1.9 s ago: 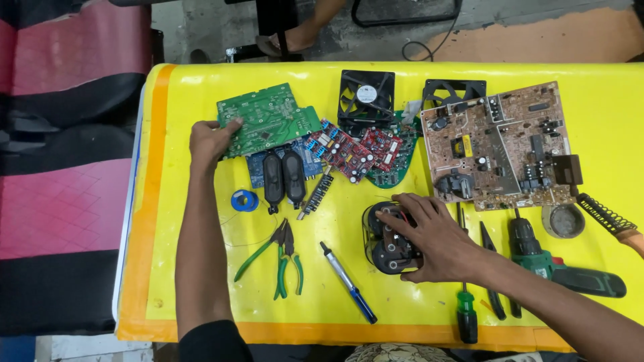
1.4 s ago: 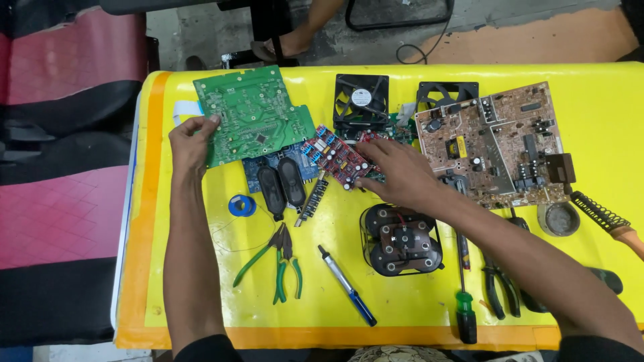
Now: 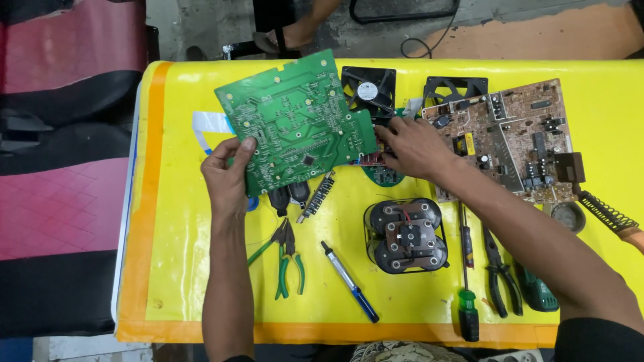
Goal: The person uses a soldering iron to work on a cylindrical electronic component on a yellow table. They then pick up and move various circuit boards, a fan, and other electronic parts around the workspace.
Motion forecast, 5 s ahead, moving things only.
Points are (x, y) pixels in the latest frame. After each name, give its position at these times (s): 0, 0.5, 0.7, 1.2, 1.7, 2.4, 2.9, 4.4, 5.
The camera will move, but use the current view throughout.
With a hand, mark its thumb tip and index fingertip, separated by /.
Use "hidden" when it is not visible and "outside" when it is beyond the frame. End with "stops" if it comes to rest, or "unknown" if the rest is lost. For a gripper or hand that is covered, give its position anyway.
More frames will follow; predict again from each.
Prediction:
green circuit board with ribbon cable: (292, 121) (328, 112) (334, 98) (350, 97) (364, 92) (325, 115) (282, 145) (277, 149) (277, 149)
pair of black oval speakers: (289, 197) (289, 197) (289, 197) (280, 173) (281, 168) (220, 153) (214, 160) (291, 143) (296, 153)
left hand: (248, 142)/(245, 144) (284, 127)/(281, 127) (270, 121)/(277, 116) (315, 176)/(262, 154) (304, 176)/(268, 150) (246, 159)/(198, 134) (243, 165)/(195, 139) (312, 150)/(279, 123) (335, 172)/(295, 151)
right hand: (384, 157)/(379, 131) (390, 122)/(384, 98) (392, 113)/(388, 102) (407, 113)/(408, 90) (417, 112)/(418, 92) (375, 128)/(375, 110) (318, 166)/(320, 133) (346, 179)/(345, 143) (421, 283)/(392, 206)

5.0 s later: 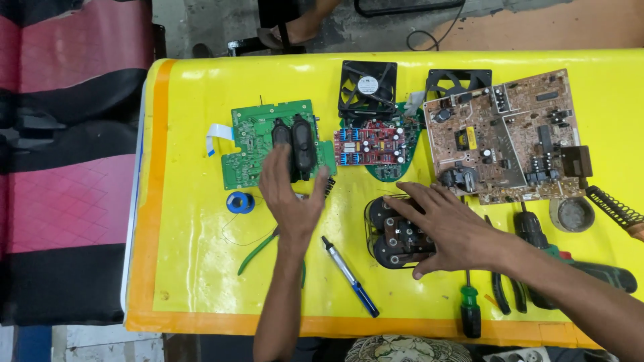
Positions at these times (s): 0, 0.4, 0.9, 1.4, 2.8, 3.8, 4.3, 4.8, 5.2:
black four-cylinder capacitor pack: (404, 231) (403, 233) (404, 232) (383, 226) (221, 243) (219, 218) (228, 217) stops
blue solder spool: (240, 202) (240, 202) (240, 202) (240, 202) (124, 293) (175, 294) (184, 287) (195, 278) (198, 277)
left hand: (328, 167)/(288, 146) (406, 283)/(368, 201) (402, 270)/(370, 199) (385, 259)/(346, 199) (138, 279)/(107, 286) (189, 287)/(158, 296) (197, 281)/(168, 288) (209, 273)/(182, 276) (213, 271)/(185, 275)
right hand: (415, 278)/(386, 201) (414, 281)/(390, 200) (432, 267)/(399, 201) (409, 263)/(372, 197) (265, 266)/(186, 227) (259, 227)/(184, 222) (268, 221)/(192, 224) (289, 197)/(265, 122) (299, 196)/(259, 133)

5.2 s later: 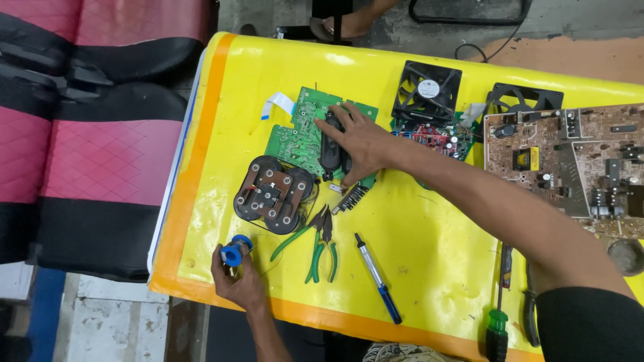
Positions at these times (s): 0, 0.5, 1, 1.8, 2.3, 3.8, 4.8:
blue solder spool: (235, 251) (239, 263) (248, 231) (286, 244) (294, 247) stops
green-handled pliers: (318, 242) (318, 242) (318, 242) (321, 241) (330, 238) (330, 245) (330, 245)
black cooling fan: (428, 93) (428, 93) (428, 93) (428, 93) (428, 93) (427, 92) (446, 81)
left hand: (245, 248)/(219, 247) (247, 259)/(221, 257) (260, 232)/(239, 222) (291, 255)/(281, 235) (295, 271)/(265, 244) (348, 276)/(338, 266) (350, 273)/(342, 262)
right hand: (343, 189)/(315, 119) (348, 186)/(331, 109) (413, 240)/(392, 193) (333, 271)/(312, 249) (318, 254)/(303, 246) (451, 81)/(446, 62) (482, 60)/(477, 45)

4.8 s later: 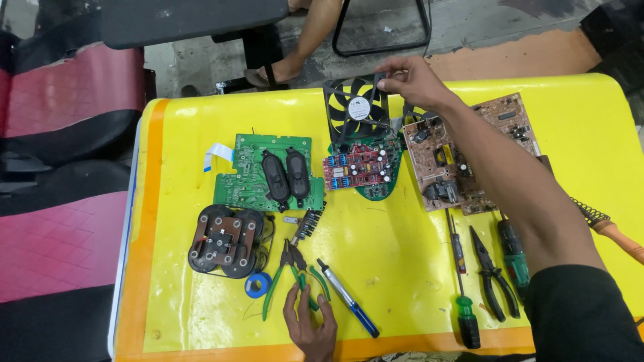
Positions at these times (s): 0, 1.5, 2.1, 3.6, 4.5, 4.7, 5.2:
black cooling fan: (357, 107) (338, 161) (356, 188) (344, 161) (382, 201) (382, 170) (549, 73)
large brown circuit board: (475, 151) (484, 156) (477, 153) (498, 146) (537, 157) (559, 143) (555, 158)
left hand: (317, 296)/(307, 288) (329, 167)/(320, 156) (344, 192)/(337, 176) (330, 169)/(322, 157) (362, 210)/(354, 194) (365, 180)/(357, 167) (498, 78)/(492, 61)
right hand: (380, 85)/(373, 74) (417, 137)/(408, 122) (422, 133)/(410, 117) (456, 136)/(449, 132) (573, 108)/(563, 105) (629, 106)/(618, 100) (626, 128)/(624, 123)

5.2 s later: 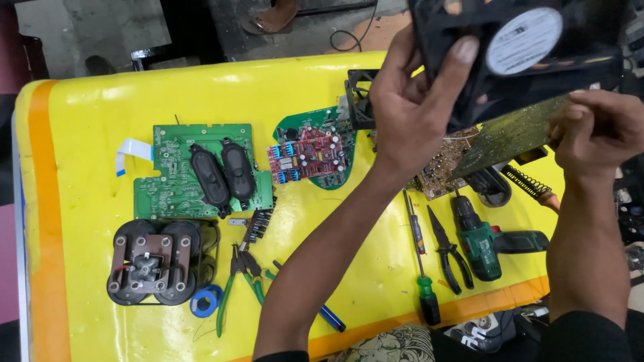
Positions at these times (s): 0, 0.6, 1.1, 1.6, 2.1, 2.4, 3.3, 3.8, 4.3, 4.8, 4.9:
black cooling fan: (518, 48) (239, 50) (74, 236) (109, 307) (157, 279) (175, 273) (213, 271) (207, 289) (170, 352) (246, 315) (242, 315)
black cooling fan: (364, 98) (364, 98) (364, 98) (367, 84) (371, 82) (371, 82) (344, 49) (453, 89) (458, 217) (383, 211) (383, 211)
large brown circuit board: (513, 141) (511, 127) (454, 123) (452, 127) (452, 133) stops
left hand: (465, 56)/(455, 32) (177, 64)/(207, 24) (126, 277)/(40, 272) (139, 315)/(92, 311) (136, 319)/(109, 283) (154, 310)/(149, 295) (192, 303)/(189, 285) (184, 326)/(179, 332) outside (227, 330)/(213, 313) (223, 331)/(210, 315)
right hand: (578, 104)/(576, 98) (455, 130)/(454, 123) (385, 99)/(383, 95) (369, 105)/(371, 78) (365, 105)/(368, 92) (371, 102)/(371, 101) (376, 85)/(373, 87) (494, 153)/(487, 161) (478, 265)/(477, 249) (371, 236)/(379, 238) (370, 239)/(376, 237)

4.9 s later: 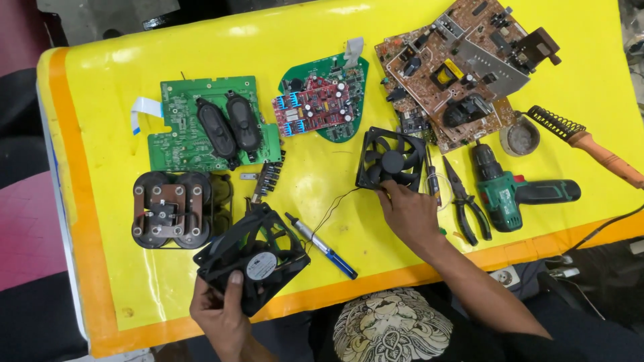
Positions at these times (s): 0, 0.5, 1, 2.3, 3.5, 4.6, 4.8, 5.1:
black cooling fan: (253, 260) (216, 277) (264, 215) (320, 194) stops
black cooling fan: (391, 161) (392, 166) (392, 166) (384, 180) (416, 173) (393, 170) (390, 171) (383, 180)
left hand: (235, 273)/(224, 260) (194, 301)/(185, 310) (250, 228)/(241, 221) (305, 199)/(284, 189) (313, 203)/(285, 190) (393, 216)/(381, 204) (390, 220)/(391, 211) (346, 217)/(319, 207)
right hand: (379, 192)/(386, 190) (392, 218)/(379, 203) (401, 244)/(390, 231) (397, 220)/(383, 160) (453, 182)/(436, 176) (408, 175)/(423, 159) (418, 181)/(421, 166) (411, 179)/(409, 161)

